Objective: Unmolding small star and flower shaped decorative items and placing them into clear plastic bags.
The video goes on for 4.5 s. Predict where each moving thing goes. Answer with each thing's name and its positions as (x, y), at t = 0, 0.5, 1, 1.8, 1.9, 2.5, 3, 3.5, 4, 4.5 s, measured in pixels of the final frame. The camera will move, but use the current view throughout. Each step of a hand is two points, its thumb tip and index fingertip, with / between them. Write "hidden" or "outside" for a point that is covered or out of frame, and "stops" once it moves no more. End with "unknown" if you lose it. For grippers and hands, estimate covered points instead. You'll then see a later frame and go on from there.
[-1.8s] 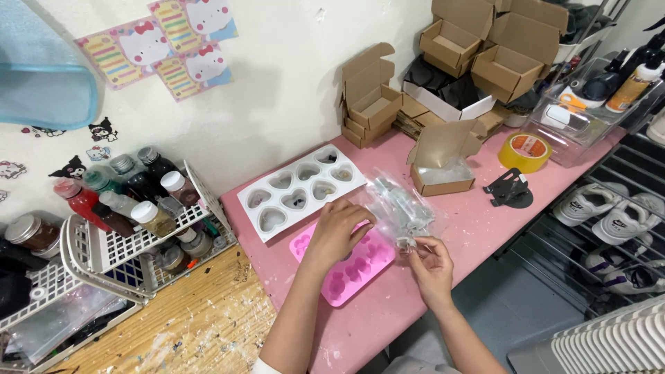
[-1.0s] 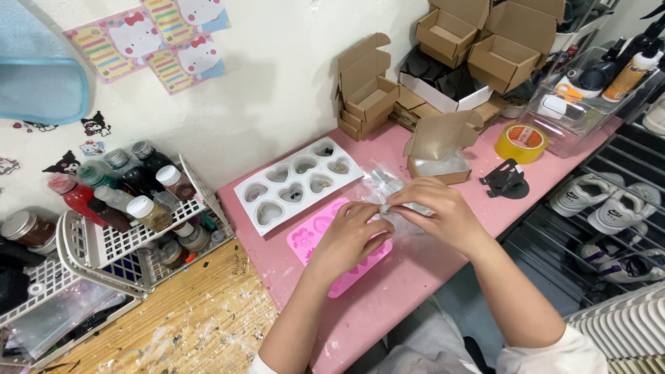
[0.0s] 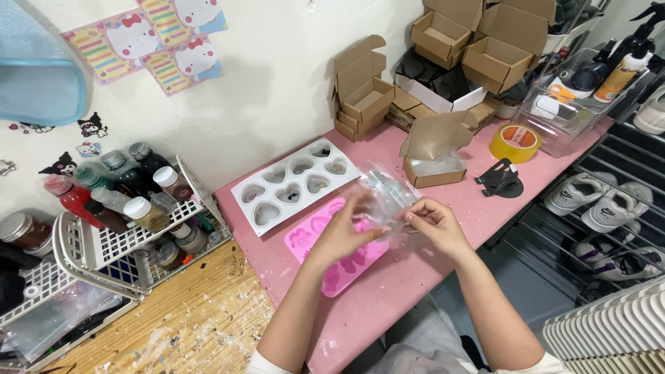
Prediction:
clear bag with gray flower: (392, 223) (390, 219) (400, 228) (406, 222) stops
gray molded flower piece: hidden hidden (334, 243) (334, 243) (334, 243) (333, 240) (330, 237) (330, 238) (335, 239) (337, 227)
left hand: (385, 230)/(372, 195) (374, 212)/(375, 211) (383, 217)/(366, 194) (406, 266)/(401, 242) (404, 265)/(400, 244) (309, 235)/(291, 246) (312, 243)/(294, 249) (326, 244)/(318, 235) (319, 242)/(311, 236) (317, 239)/(319, 236)
right hand: (408, 217)/(405, 216) (409, 212)/(412, 207) (415, 223)/(409, 211) (437, 210)/(440, 197) (437, 211)/(441, 198) (423, 215)/(426, 202) (347, 226)/(346, 219) (336, 246)/(333, 226) (334, 257)/(333, 227) (334, 255)/(330, 223)

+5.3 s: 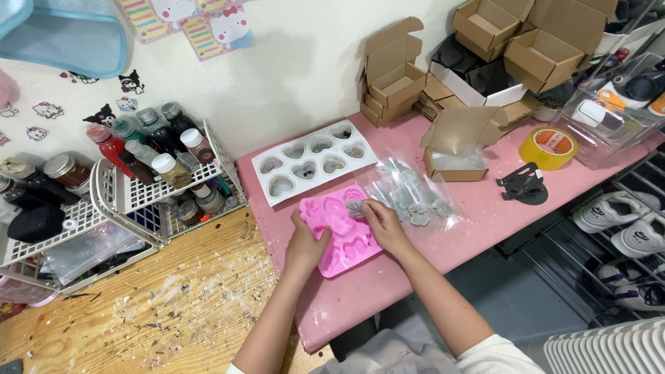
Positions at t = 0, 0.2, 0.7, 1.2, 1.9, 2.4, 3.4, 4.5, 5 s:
gray molded flower piece: (355, 208) (355, 209) (358, 204) (359, 209) (358, 224) hidden hidden (361, 230) (361, 227)
small clear plastic bag: hidden hidden hidden hidden (478, 161) (488, 147) (391, 208) (373, 230) (374, 222)
left hand: (328, 230)/(295, 209) (332, 231)/(328, 212) (348, 240)/(341, 231) (347, 237)/(345, 223) (370, 256)/(361, 223) (388, 240)/(387, 215) (368, 217)/(372, 212) (363, 240)/(371, 219) (377, 241)/(372, 219)
right hand: (364, 208)/(360, 207) (363, 209)/(360, 207) (368, 204)/(361, 205) (370, 217)/(366, 209) (472, 164)/(492, 154) (494, 153)/(498, 150) (404, 216)/(401, 199) (392, 243)/(378, 225) (386, 234)/(384, 225)

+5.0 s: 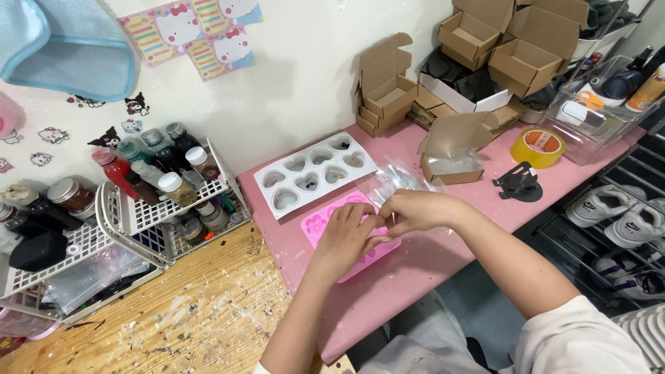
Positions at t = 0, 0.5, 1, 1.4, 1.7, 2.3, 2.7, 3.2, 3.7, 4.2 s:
gray molded flower piece: (366, 233) (365, 230) (364, 228) (371, 220) (369, 198) (371, 212) (372, 219) (375, 213) (404, 229) hidden
small clear plastic bag: (380, 225) (371, 231) (361, 220) (367, 217) (368, 198) (362, 206) (364, 210) (381, 209) (403, 223) hidden
left hand: (386, 243)/(379, 222) (368, 248)/(364, 239) (344, 226)/(336, 220) (346, 229)/(341, 223) (353, 232)/(348, 225) (354, 225)/(348, 218) (342, 206)/(334, 200) (360, 210)/(369, 208) (384, 233)/(384, 212) (390, 253)/(383, 223)
right hand: (392, 237)/(389, 228) (378, 231)/(366, 230) (368, 217)/(363, 207) (370, 233)/(370, 220) (380, 196)/(379, 184) (369, 220)/(365, 194) (378, 217)/(374, 210) (394, 222)/(400, 206) (408, 244)/(411, 231) (426, 221)/(441, 200)

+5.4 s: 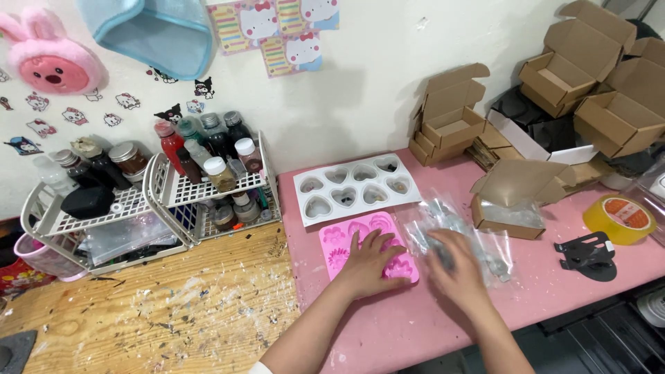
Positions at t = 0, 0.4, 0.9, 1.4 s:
left hand: (407, 287)/(402, 249) (395, 293)/(393, 243) (394, 285)/(390, 244) (395, 281)/(384, 247)
right hand: (429, 254)/(430, 233) (360, 208)/(357, 198) (366, 206)/(363, 195) (358, 209)/(361, 191)

